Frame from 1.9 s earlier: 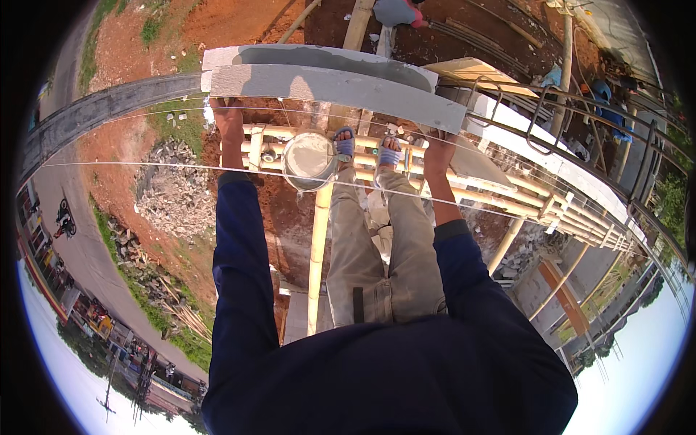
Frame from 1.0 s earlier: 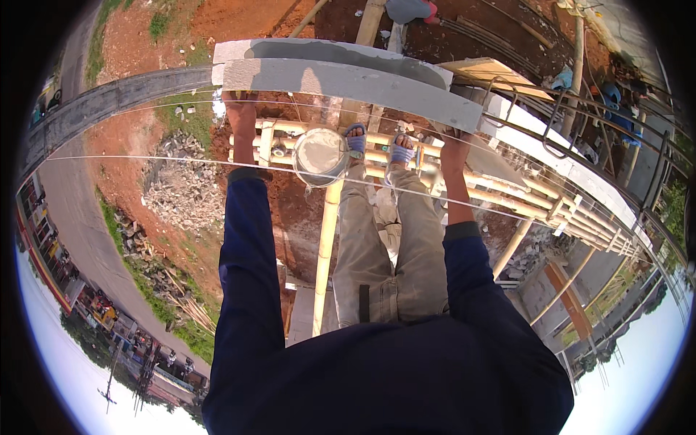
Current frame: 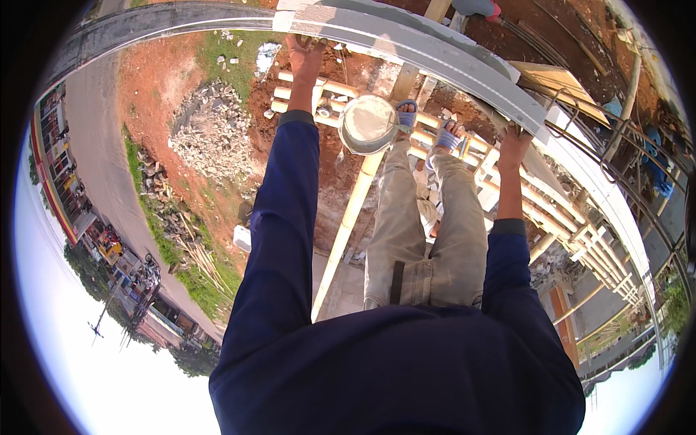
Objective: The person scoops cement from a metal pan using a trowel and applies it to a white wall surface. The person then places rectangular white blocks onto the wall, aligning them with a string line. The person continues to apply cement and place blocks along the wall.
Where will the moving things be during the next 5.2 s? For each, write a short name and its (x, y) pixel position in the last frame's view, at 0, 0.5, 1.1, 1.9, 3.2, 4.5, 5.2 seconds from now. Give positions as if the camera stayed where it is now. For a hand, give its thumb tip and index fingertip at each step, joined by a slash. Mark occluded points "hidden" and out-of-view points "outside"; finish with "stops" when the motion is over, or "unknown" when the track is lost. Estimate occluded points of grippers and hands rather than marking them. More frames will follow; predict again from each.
left hand: (326, 42)/(289, 30) (357, 50)/(375, 45) (437, 149)/(433, 141) (303, 108)/(299, 101) (434, 203)/(445, 183) (443, 213)/(452, 180) (434, 208)/(443, 174)
right hand: (508, 124)/(524, 115) (521, 123)/(526, 119) (467, 177)/(479, 155) (449, 216)/(449, 212) (473, 236)/(475, 241) (491, 245)/(479, 257) (475, 239)/(465, 242)

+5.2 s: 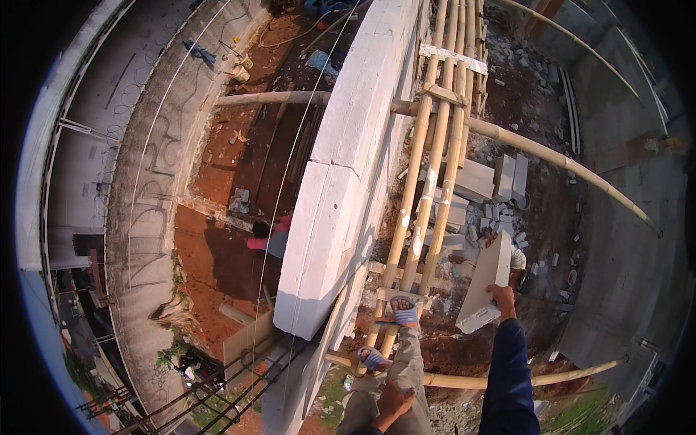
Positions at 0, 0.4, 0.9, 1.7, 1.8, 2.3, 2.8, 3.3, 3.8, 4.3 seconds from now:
plain white rectangular block: (485, 283) (488, 352) (428, 430) outside outside outside outside hidden hidden outside
left hand: (417, 389)/(388, 377) (383, 390)/(377, 374) outside/(440, 419) (361, 408)/(347, 390) (376, 417)/(354, 391) outside outside unknown
right hand: (488, 289)/(498, 291) (502, 371)/(518, 359) outside outside outside unknown

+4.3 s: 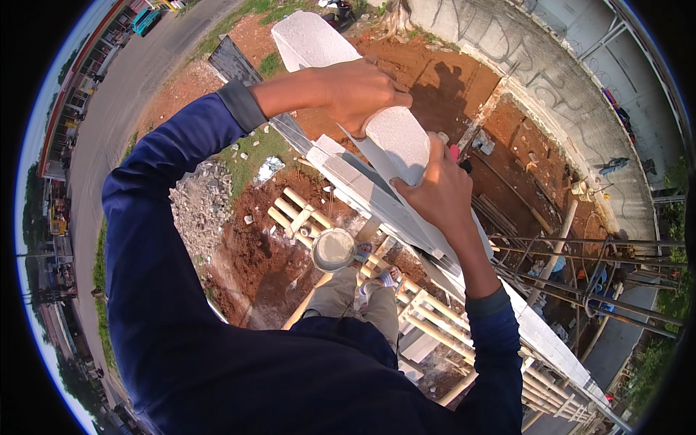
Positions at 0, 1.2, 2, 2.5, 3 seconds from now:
plain white rectangular block: (386, 141) (399, 149) (396, 171) (393, 174) (384, 176)
left hand: (351, 131)/(393, 104) (371, 147)/(397, 110) (288, 321)/(285, 321) (296, 312)/(298, 314) (303, 306)/(301, 303)
right hand: (400, 180)/(431, 132) (412, 168)/(422, 125) (405, 188)/(412, 162) (398, 185)/(405, 165) (399, 196)/(407, 167)

